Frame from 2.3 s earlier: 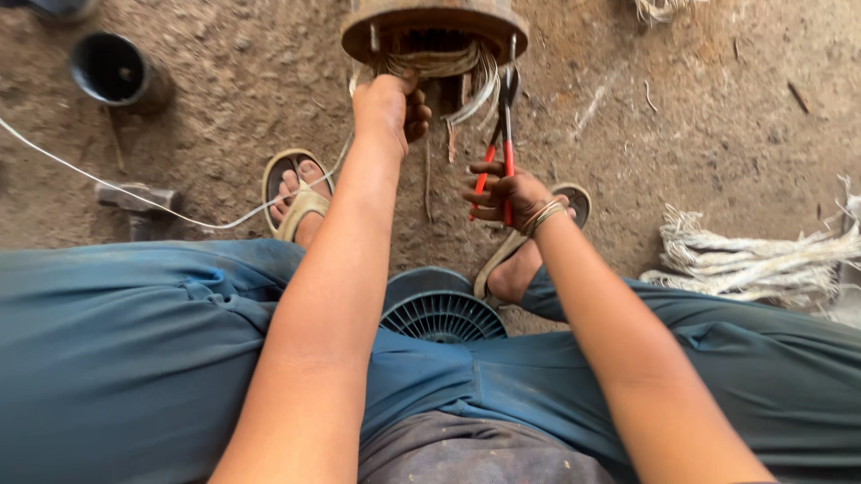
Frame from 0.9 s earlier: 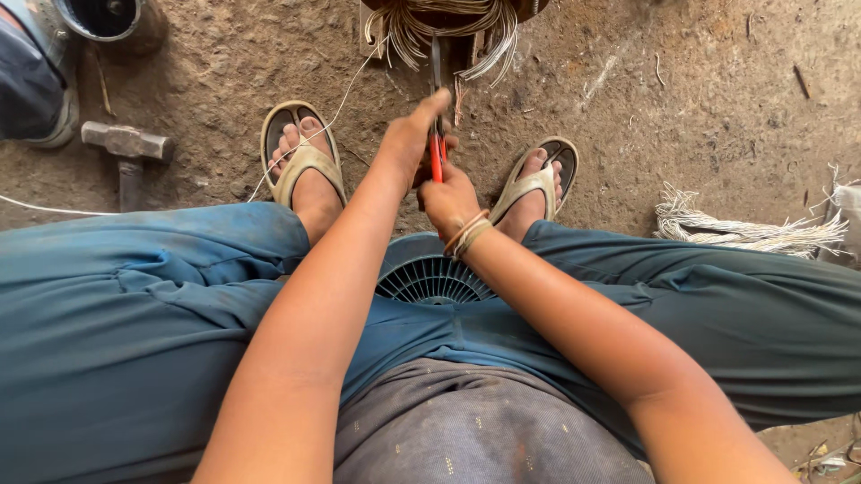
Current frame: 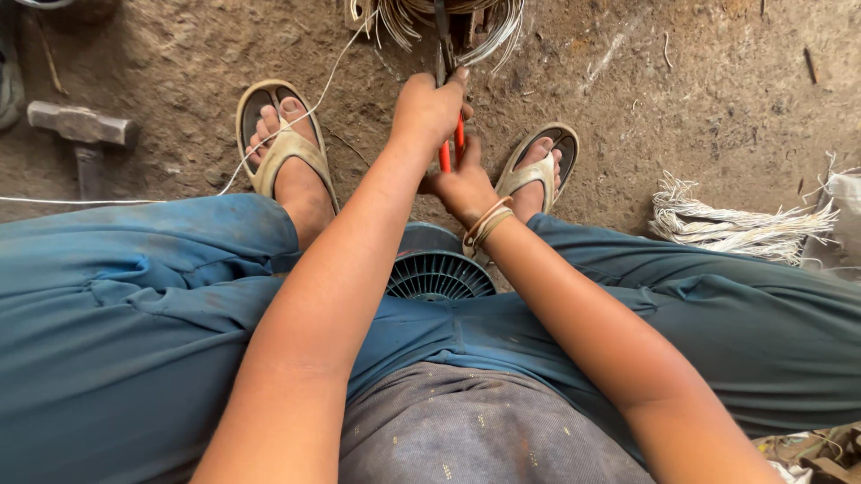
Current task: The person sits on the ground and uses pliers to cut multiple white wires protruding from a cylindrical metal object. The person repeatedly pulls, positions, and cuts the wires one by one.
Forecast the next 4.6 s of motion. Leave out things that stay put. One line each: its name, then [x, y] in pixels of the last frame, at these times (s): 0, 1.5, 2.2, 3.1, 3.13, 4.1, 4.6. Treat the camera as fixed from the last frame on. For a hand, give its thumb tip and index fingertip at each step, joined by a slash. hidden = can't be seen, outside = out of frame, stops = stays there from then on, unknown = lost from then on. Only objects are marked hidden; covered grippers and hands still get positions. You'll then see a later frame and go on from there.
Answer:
red-handled cutting pliers: [449, 94] [472, 130] [474, 123] [471, 154] [471, 134] [471, 99] [466, 99]
bunch of white motor winding wires: [451, 16] outside outside [445, 8] [442, 3] outside outside
left hand: [463, 73]/[458, 102] [436, 24]/outside [406, 45]/outside [508, 42]/[492, 29] [499, 32]/[483, 24] outside outside
right hand: [419, 174]/[466, 131] [461, 178]/[454, 149] [462, 178]/[456, 155] [458, 145]/[451, 155] [458, 144]/[450, 154] [454, 143]/[441, 134] [457, 150]/[445, 130]

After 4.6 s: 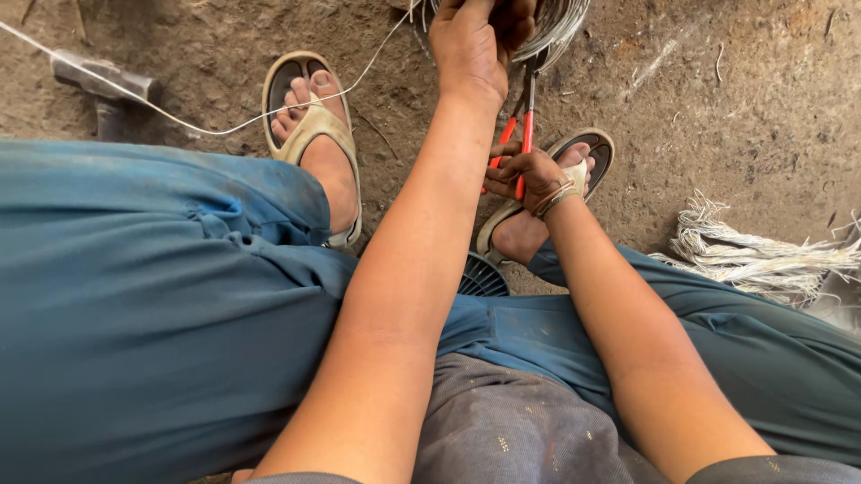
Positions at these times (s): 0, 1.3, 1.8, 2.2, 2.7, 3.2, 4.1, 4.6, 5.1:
red-handled cutting pliers: [521, 124] [528, 127] [498, 130] [492, 137] [498, 104] [494, 114] [505, 110] stops
bunch of white motor winding wires: [525, 24] hidden hidden hidden [552, 59] [596, 61] stops
right hand: [504, 168]/[494, 148] [511, 175]/[500, 163] [475, 202]/[466, 190] [471, 191]/[465, 181] [472, 166]/[465, 153] [464, 151]/[461, 148] [476, 147]/[470, 140] [487, 146]/[479, 151] [482, 141]/[481, 145]

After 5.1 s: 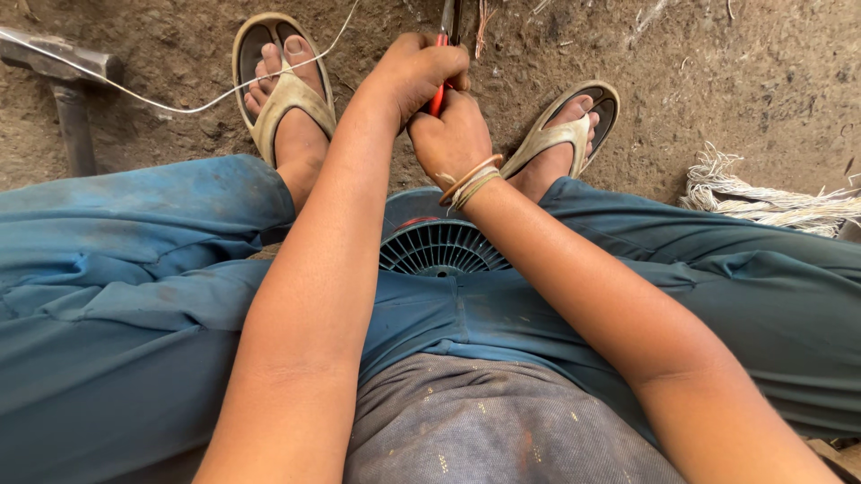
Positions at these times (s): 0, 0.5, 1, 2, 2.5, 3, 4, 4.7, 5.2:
red-handled cutting pliers: [441, 67] [444, 67] [449, 82] [452, 70] [444, 63] [445, 111] [442, 99] [450, 108] [457, 92]
left hand: [460, 65]/[462, 77] [459, 72]/[459, 83] [461, 71]/[456, 62] [497, 36]/[454, 54] [468, 28]/[431, 35] outside [442, 15]/outside outside [411, 11]/outside
right hand: [417, 112]/[421, 114] [413, 115]/[417, 124] [417, 133]/[465, 99] [413, 109]/[439, 95] [423, 129]/[433, 122] [449, 157]/[442, 159] [456, 150]/[461, 129] [433, 124]/[440, 150] [445, 140]/[426, 111]

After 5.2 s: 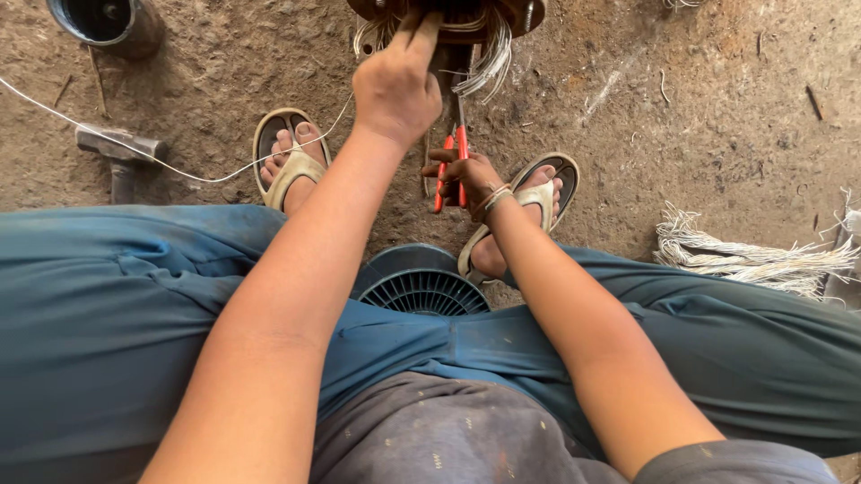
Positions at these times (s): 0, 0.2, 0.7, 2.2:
red-handled cutting pliers: [456, 140] [462, 134] [458, 176] [459, 176]
bunch of white motor winding wires: [447, 32] [451, 41] [463, 68] [466, 70]
left hand: [417, 75]/[430, 13] [429, 87]/[440, 39] [461, 66]/[458, 61] [439, 90]/[439, 43]
right hand: [448, 177]/[431, 157] [452, 179]/[439, 162] [448, 215]/[442, 208] [448, 223]/[440, 218]

